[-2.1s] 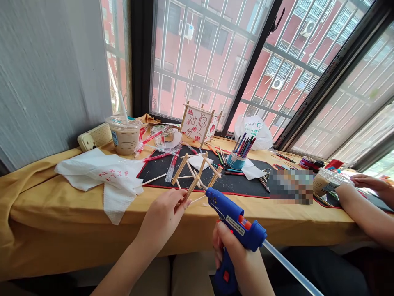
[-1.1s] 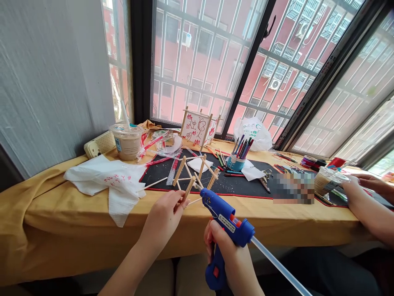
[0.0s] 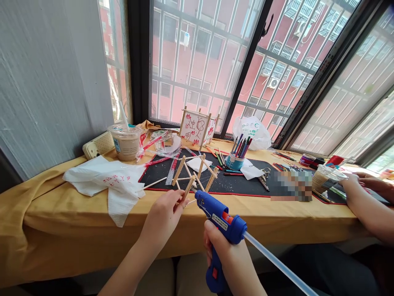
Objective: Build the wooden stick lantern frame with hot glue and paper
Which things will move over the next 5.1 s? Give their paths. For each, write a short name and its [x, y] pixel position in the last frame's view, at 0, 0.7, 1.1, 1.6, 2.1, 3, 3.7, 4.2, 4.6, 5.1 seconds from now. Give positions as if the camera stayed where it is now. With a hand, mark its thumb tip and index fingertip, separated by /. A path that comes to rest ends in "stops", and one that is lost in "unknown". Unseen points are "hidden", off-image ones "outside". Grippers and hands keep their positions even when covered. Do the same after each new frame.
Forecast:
blue hot glue gun: [221, 220] [236, 191] [228, 192] [224, 194] stops
thin wooden stick: [155, 183] [155, 183] [156, 182] [164, 172] [197, 175] [211, 176] [205, 173] stops
left hand: [189, 198]/[186, 197] [183, 192]/[179, 188] [154, 186]/[149, 184] [155, 181]/[153, 176] [174, 184]/[186, 181] [190, 177]/[192, 178] [182, 177]/[187, 170] stops
right hand: [202, 222]/[199, 235] [228, 185]/[224, 196] [227, 189]/[232, 203] [233, 202]/[232, 201] [237, 193]/[233, 195] [223, 177]/[219, 178] [220, 174]/[218, 177] [218, 175]/[217, 178] [219, 173]/[215, 175] [216, 175]/[214, 176]

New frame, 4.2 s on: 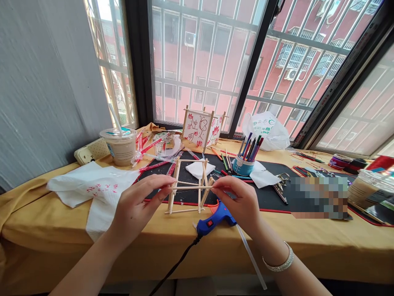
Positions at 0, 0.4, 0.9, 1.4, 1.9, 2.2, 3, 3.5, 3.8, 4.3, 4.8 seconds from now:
left hand: [167, 189]/[175, 183] [169, 189]/[176, 183] [167, 189]/[173, 182] [167, 189]/[172, 181] [167, 189]/[170, 184] [165, 189]/[167, 183] [166, 187]/[169, 183] [165, 188]/[174, 181] [164, 186]/[171, 181] stops
right hand: [215, 187]/[212, 191] [216, 184]/[210, 188] [213, 187]/[208, 189] [213, 188]/[210, 190] [212, 188]/[209, 190] [208, 189]/[207, 190] [207, 189]/[211, 191] [209, 188]/[212, 189] [206, 191]/[209, 192] stops

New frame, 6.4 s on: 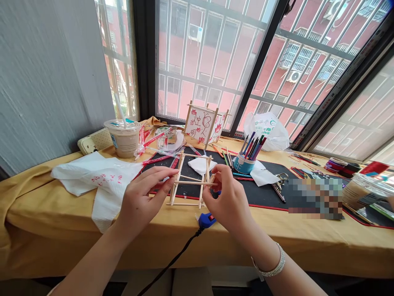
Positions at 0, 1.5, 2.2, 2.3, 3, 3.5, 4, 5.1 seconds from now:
thin wooden stick: [194, 183] [193, 183] [193, 182] [193, 182] [186, 183] stops
left hand: [172, 180]/[179, 173] [170, 179]/[177, 173] [172, 180]/[178, 172] [171, 179]/[179, 172] [202, 196]/[202, 190] [204, 195]/[205, 190] stops

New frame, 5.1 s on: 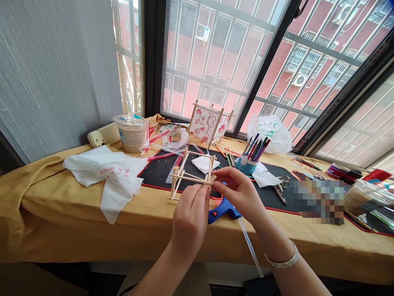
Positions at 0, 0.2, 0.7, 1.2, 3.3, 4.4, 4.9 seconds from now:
wooden stick lantern frame: [193, 176] [193, 176] [193, 176] [193, 176] [187, 167] [190, 152] [191, 153]
left hand: [210, 192]/[211, 186] [210, 191]/[211, 186] [209, 190]/[211, 187] [209, 190]/[211, 187] [169, 168]/[172, 173] [178, 147]/[178, 149] [177, 148]/[175, 149]
right hand: [212, 184]/[212, 177] [211, 184]/[211, 177] [211, 182]/[212, 178] [212, 183]/[210, 177] [215, 161]/[200, 161] [196, 141]/[196, 137] [204, 142]/[204, 141]

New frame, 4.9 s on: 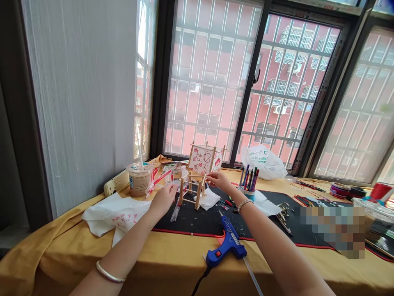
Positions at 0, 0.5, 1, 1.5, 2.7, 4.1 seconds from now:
wooden stick lantern frame: [193, 190] [196, 191] [193, 192] [187, 197] [187, 201] [187, 202]
left hand: [180, 187]/[178, 187] [186, 189]/[185, 191] [184, 177]/[184, 173] [184, 179]/[184, 175] [184, 182]/[185, 181] [185, 182]/[185, 179]

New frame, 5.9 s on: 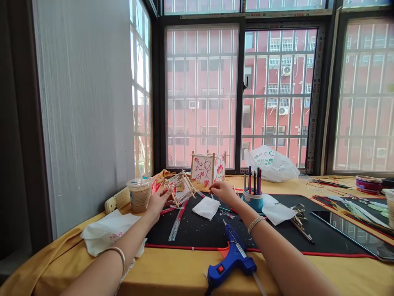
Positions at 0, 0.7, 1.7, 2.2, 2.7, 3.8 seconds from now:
wooden stick lantern frame: [179, 189] [186, 194] [175, 191] stops
small white tissue: [206, 208] [206, 208] [203, 204] [201, 205] [215, 199] [219, 201]
left hand: [172, 188]/[173, 188] [174, 190]/[173, 189] [172, 189]/[173, 190] [170, 189]/[170, 191] [168, 186]/[165, 187] [221, 282]/[222, 269]
right hand: [207, 188]/[207, 186] [208, 188]/[208, 186] [202, 190]/[202, 188] [201, 201]/[200, 199] [216, 183]/[215, 179] unknown

